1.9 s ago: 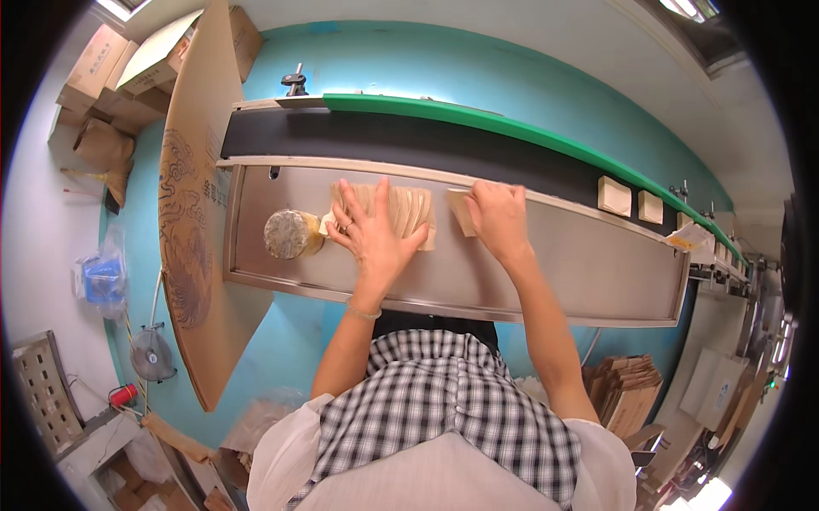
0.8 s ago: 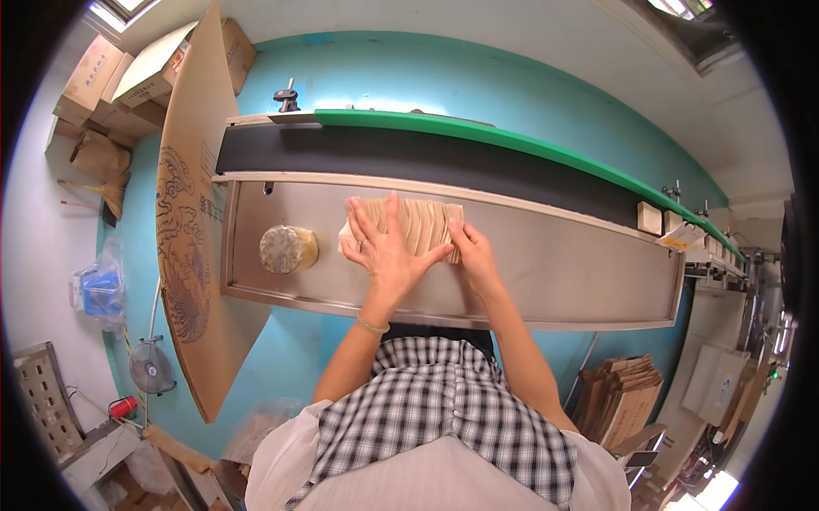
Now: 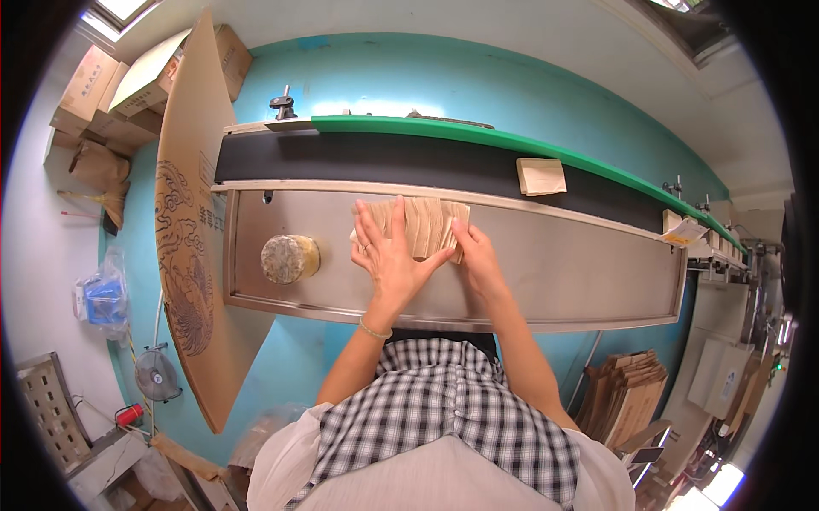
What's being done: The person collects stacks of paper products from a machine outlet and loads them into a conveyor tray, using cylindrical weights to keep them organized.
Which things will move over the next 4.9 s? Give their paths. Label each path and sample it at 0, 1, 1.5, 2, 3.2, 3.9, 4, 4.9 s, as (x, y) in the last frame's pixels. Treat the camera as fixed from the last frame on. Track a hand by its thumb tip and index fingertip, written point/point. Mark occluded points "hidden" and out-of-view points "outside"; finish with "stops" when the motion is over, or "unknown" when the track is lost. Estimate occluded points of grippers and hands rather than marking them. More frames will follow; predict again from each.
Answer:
left hand: (443, 247)/(401, 197) (441, 241)/(401, 198) (444, 245)/(401, 196) (452, 246)/(416, 201) (434, 243)/(401, 199) (435, 250)/(391, 200) (430, 248)/(387, 200) (423, 246)/(391, 210)
right hand: (453, 220)/(445, 226) (454, 216)/(450, 219) (454, 227)/(447, 233) (449, 217)/(446, 218) (477, 196)/(468, 202) (439, 233)/(436, 241) (447, 229)/(444, 236) (438, 237)/(430, 240)

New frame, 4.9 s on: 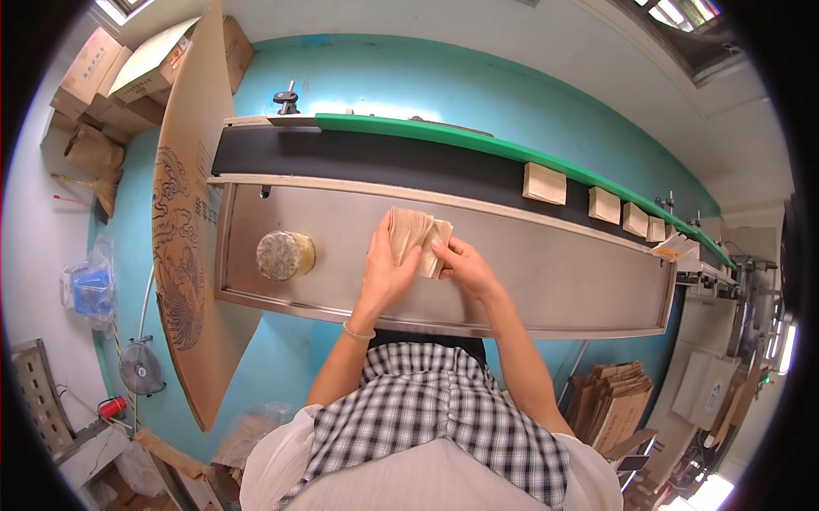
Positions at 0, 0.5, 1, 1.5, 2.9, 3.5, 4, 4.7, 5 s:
short stack of tan folded paper: (415, 239) (429, 237) (422, 242) (428, 246) (474, 163) hidden hidden hidden hidden
left hand: (419, 249)/(389, 212) (420, 242)/(409, 219) (428, 259)/(403, 216) (429, 269)/(422, 232) (413, 322)/(412, 307) (394, 416)/(391, 411) (394, 437)/(387, 437) (362, 397)/(356, 389) (421, 474)/(417, 467)
right hand: (435, 241)/(426, 244) (428, 226)/(428, 221) (434, 244)/(426, 250) (434, 228)/(432, 231) (445, 217)/(448, 207) (463, 304)/(461, 303) (455, 265)/(462, 248) (308, 351)/(304, 344) (249, 451)/(243, 448)

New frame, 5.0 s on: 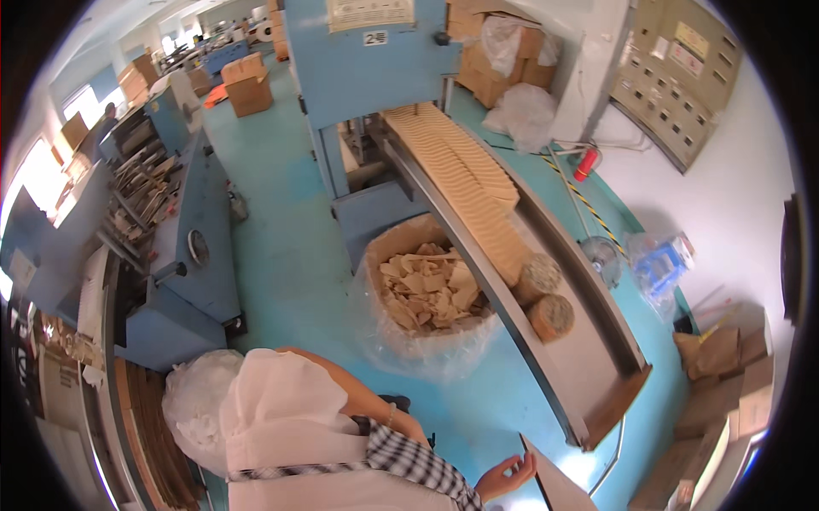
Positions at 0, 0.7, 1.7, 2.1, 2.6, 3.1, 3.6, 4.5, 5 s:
long row of tan folded paper: (461, 198) (461, 198) (461, 198) (452, 199) (440, 185) (444, 199) (461, 209) (462, 229) (483, 240)
brown cylindrical weight: (550, 317) (540, 307) (510, 206) stops
gray speckled cylindrical weight: (536, 278) (536, 278) (532, 276) (530, 282) (550, 276) (568, 294) (585, 298) stops
left hand: (300, 433)/(308, 431) (464, 311)/(470, 297) (499, 253)/(506, 231) (503, 301)/(513, 266) (522, 279)/(515, 249) (518, 285)/(507, 250) (443, 208)/(426, 189) (410, 163)/(396, 157) (437, 173)/(431, 169)
right hand: (521, 460)/(528, 456) (525, 320)/(565, 298) (521, 284)/(537, 250) (517, 305)/(539, 260) (537, 288)/(553, 255) (576, 292)/(595, 269) (509, 296)/(531, 276) (502, 307)/(534, 283) (529, 286)/(551, 274)

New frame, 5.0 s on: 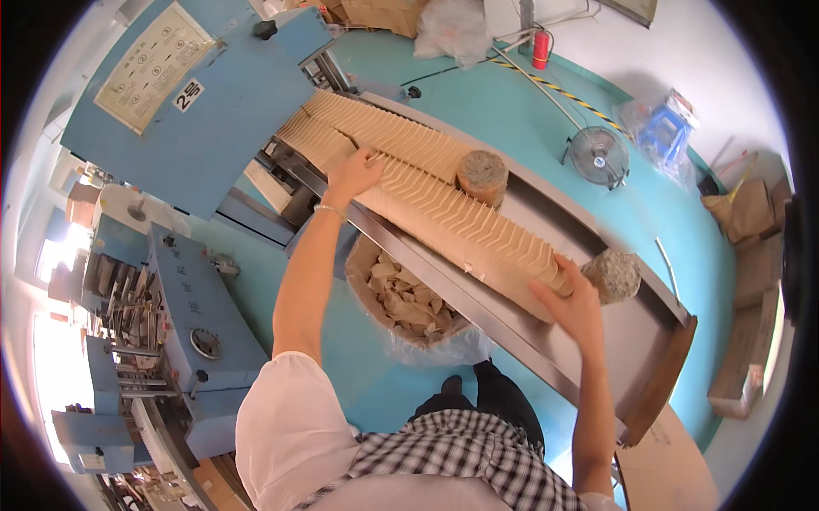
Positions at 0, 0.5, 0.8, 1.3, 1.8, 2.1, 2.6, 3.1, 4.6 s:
long row of tan folded paper: (461, 233) (540, 305) (551, 316) (573, 337) (574, 335) (562, 321) (562, 318) (566, 321) (586, 327)
left hand: (375, 164)/(367, 160) (456, 226)/(441, 196) (465, 280)/(468, 213) (488, 301)/(503, 233) (448, 240)/(448, 219) (450, 242)/(453, 229) (449, 241)/(451, 229) (454, 242)/(455, 228) (557, 331)/(568, 275)
right hand: (534, 287)/(559, 255) (621, 366)/(652, 346) (602, 385)/(646, 351) (628, 392)/(665, 376) (617, 386)/(623, 377) (625, 384)/(629, 382) (609, 374)/(610, 369) (522, 426)/(517, 415) (650, 389)/(694, 358)

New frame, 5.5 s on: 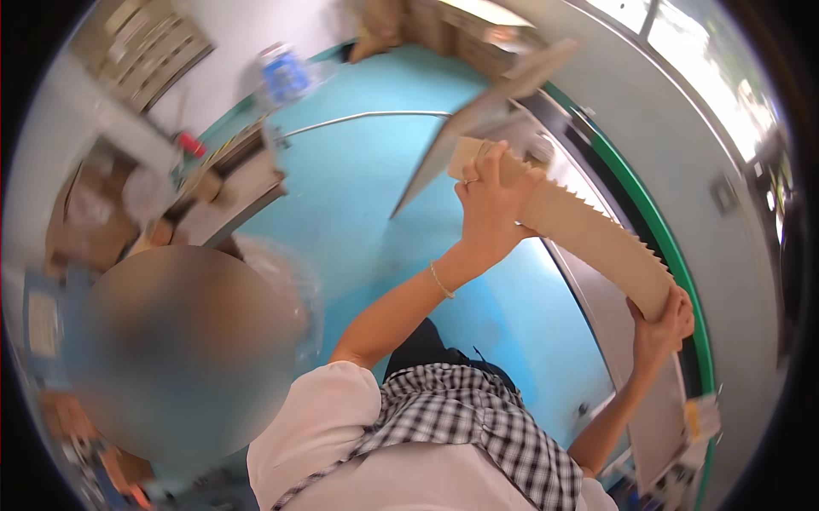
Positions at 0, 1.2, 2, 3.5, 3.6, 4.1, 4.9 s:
long row of tan folded paper: (576, 227) (600, 276) (604, 262) (595, 249) (595, 248) (594, 244) (597, 239)
left hand: (536, 232)/(543, 179) (567, 224)/(563, 186) (641, 327)/(656, 316) (633, 311)/(648, 298) (634, 311)/(649, 298) (635, 305)/(647, 292) (631, 301)/(643, 288)
right hand: (641, 300)/(674, 282) (628, 353)/(635, 362) (647, 331)/(637, 333) (641, 323)/(636, 324) (643, 322)/(638, 324) (642, 312)/(637, 313) (655, 308)/(650, 310)

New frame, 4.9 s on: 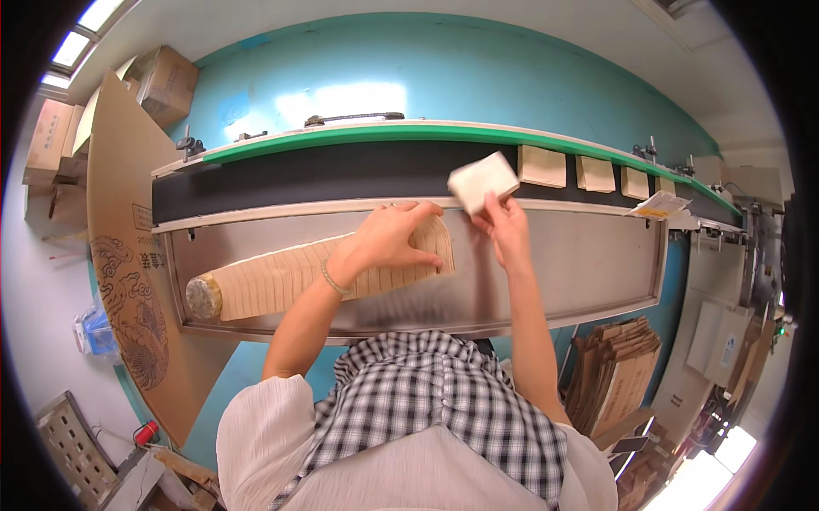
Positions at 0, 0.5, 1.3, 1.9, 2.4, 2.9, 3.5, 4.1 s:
long row of tan folded paper: (325, 271) (317, 271) (313, 268) (309, 272) (305, 275) (304, 269) (310, 268) (301, 273)
left hand: (436, 261)/(436, 214) (427, 261)/(425, 212) (414, 259)/(412, 212) (404, 263)/(403, 210) (393, 265)/(394, 208) (392, 258)/(388, 209) (381, 261)/(379, 209) (377, 261)/(375, 214)
right hand: (477, 200)/(476, 197) (457, 223)/(456, 218) (436, 233)/(433, 231) (426, 230)/(425, 227) (401, 238)/(404, 229) (412, 229)/(408, 232) (394, 230)/(393, 226) (402, 218)/(404, 220)

